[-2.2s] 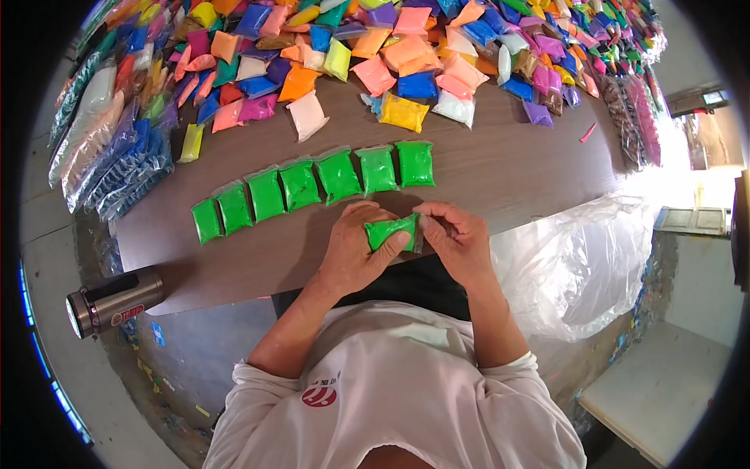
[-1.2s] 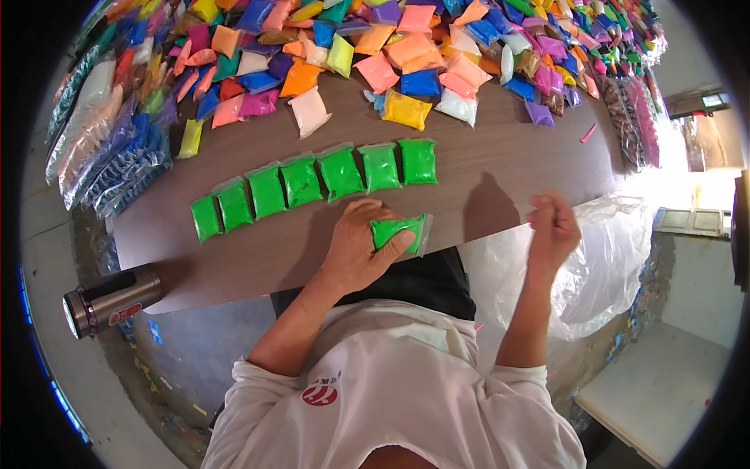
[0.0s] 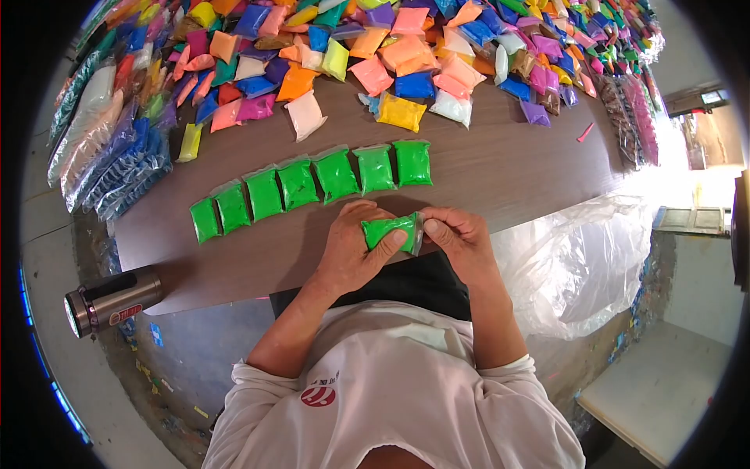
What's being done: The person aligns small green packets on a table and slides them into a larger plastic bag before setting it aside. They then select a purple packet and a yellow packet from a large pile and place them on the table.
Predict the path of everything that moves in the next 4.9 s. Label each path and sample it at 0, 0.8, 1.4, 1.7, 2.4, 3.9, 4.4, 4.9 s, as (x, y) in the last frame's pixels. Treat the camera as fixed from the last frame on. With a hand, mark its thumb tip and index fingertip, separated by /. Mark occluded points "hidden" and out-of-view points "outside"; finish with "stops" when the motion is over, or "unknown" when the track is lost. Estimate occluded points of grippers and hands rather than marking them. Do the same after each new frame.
right hand: (428, 224)/(416, 216) (423, 221)/(423, 213) (573, 202)/(579, 192) (484, 213)/(483, 203) (430, 221)/(417, 215) (425, 223)/(424, 218) (480, 207)/(474, 204) (485, 220)/(484, 209)

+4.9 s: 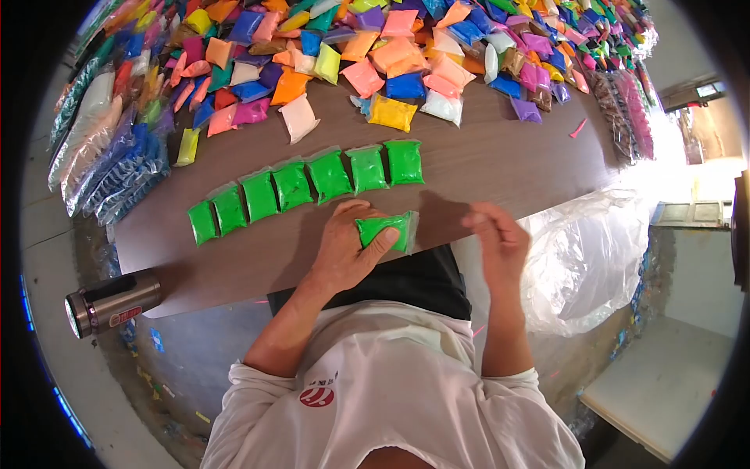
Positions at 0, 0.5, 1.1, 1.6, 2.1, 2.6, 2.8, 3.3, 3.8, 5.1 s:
small green packet: (386, 231) (382, 231) (382, 232) (388, 232) (388, 234) (386, 229) (383, 227) (445, 169) (442, 159) (443, 159)
right hand: (477, 216)/(475, 206) (418, 220)/(408, 213) (415, 220)/(405, 216) (417, 224)/(414, 216) (489, 191)/(490, 185) (414, 246)/(416, 217) (404, 233)/(400, 217) (457, 157)/(458, 145) (442, 157)/(452, 133) (527, 56)/(525, 52)

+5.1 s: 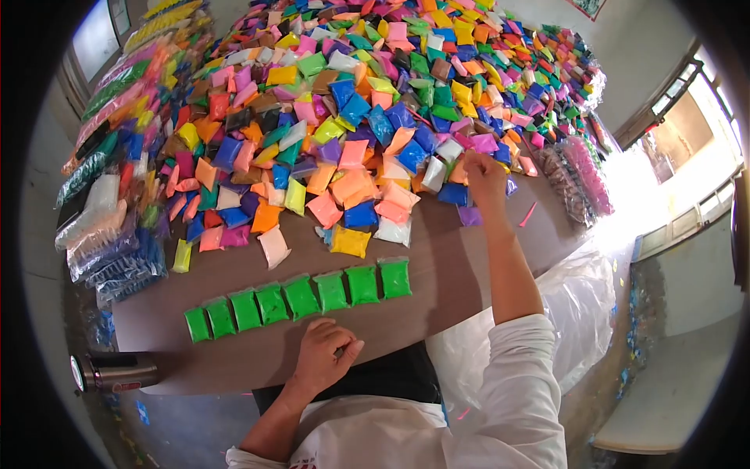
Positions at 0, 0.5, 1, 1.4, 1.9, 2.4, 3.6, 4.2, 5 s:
small green packet: hidden hidden (441, 119) (442, 181) (348, 321) (351, 330) (433, 275) (426, 269) (426, 272)
left hand: (360, 343)/(352, 345) (362, 342)/(353, 343) (361, 339)/(353, 342) (363, 339)/(350, 342) (337, 340)/(343, 344) (346, 341)/(338, 345) (358, 346)/(349, 347) stops
right hand: (468, 164)/(467, 159) (482, 138)/(483, 132) (452, 111)/(455, 98) (450, 181)/(435, 176) (358, 323)/(350, 312) (361, 331)/(351, 320) (430, 273)/(435, 270) (424, 269)/(441, 245) (338, 306)/(334, 279)

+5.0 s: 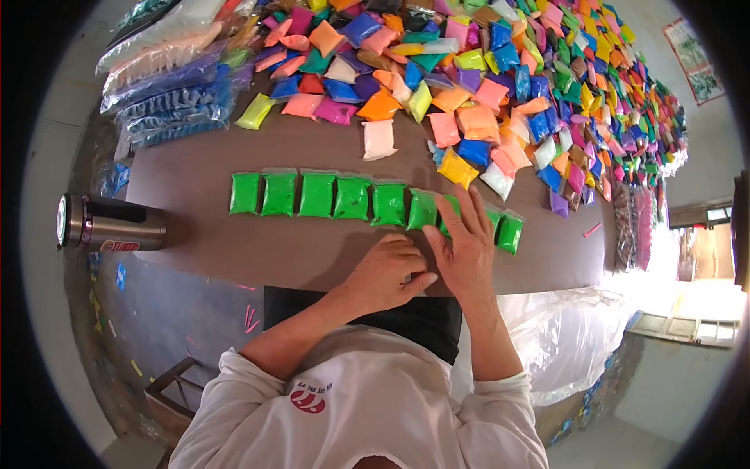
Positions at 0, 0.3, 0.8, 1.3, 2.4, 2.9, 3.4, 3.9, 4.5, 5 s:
small green packet: hidden hidden hidden hidden hidden hidden hidden hidden (579, 95) (578, 118)
left hand: (431, 281)/(417, 276) (428, 284)/(419, 278) (428, 281)/(429, 271) (430, 284)/(435, 261) (432, 277)/(422, 277) stops
right hand: (431, 229)/(442, 199) (414, 224)/(418, 195) (361, 220)/(351, 189) (295, 212)/(289, 191) (543, 100)/(553, 87) (520, 109)/(531, 92) (575, 126)/(579, 117) (552, 99)/(563, 85) (579, 90)/(586, 91) (581, 122)/(575, 115)

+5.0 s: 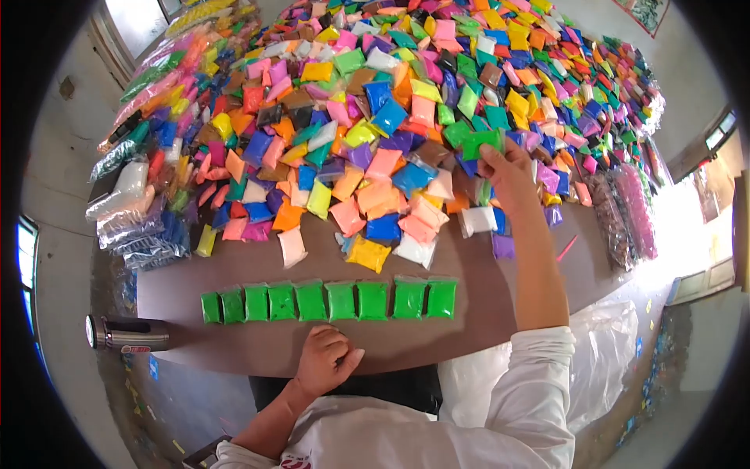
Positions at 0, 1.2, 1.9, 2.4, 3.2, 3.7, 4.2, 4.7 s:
small green packet: (480, 144) (345, 345) (471, 298) hidden hidden hidden hidden hidden
left hand: (360, 354)/(347, 356) (351, 365)/(354, 350) (358, 359)/(348, 359) (358, 359)/(348, 358) (355, 362)/(346, 360) (352, 365)/(343, 363) (359, 373)/(349, 368) (350, 367)/(347, 362)
right hand: (483, 147)/(479, 141) (345, 353)/(343, 344) (475, 299)/(484, 296) (442, 298)/(464, 268) (435, 299)/(443, 272) (441, 294)/(450, 269) (270, 190)/(269, 175) (242, 94)/(242, 88)

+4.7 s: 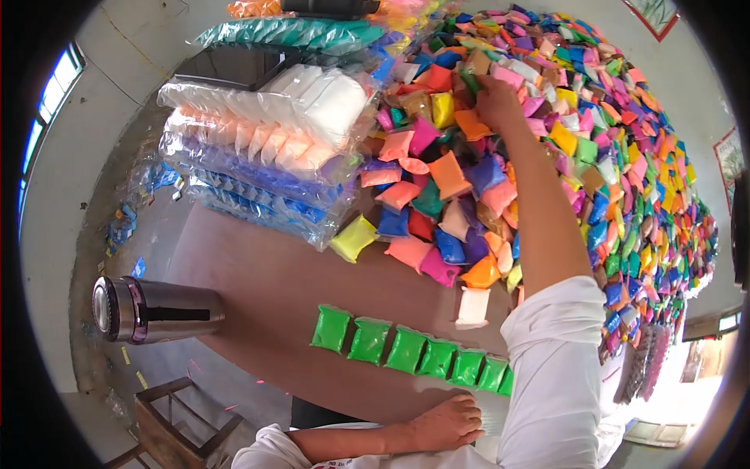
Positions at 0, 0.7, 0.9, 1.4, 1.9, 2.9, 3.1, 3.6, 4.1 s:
small green packet: (471, 82) (506, 102) (542, 217) (497, 424) (575, 414) (572, 397) stops
left hand: (482, 435)/(474, 428) (478, 435)/(472, 429) (481, 434)/(472, 430) (489, 436)/(485, 423) (484, 431)/(477, 426) (482, 431)/(472, 428) (484, 432)/(474, 428) (482, 426)/(478, 427) (485, 418)/(481, 422)
right hand: (478, 90)/(474, 81) (519, 115)/(504, 108) (555, 218)/(539, 208) (496, 429)/(495, 418) (575, 412)/(570, 416) (593, 375)/(594, 373) (610, 342)/(610, 338) (643, 261)/(646, 254) (634, 215)/(647, 202)

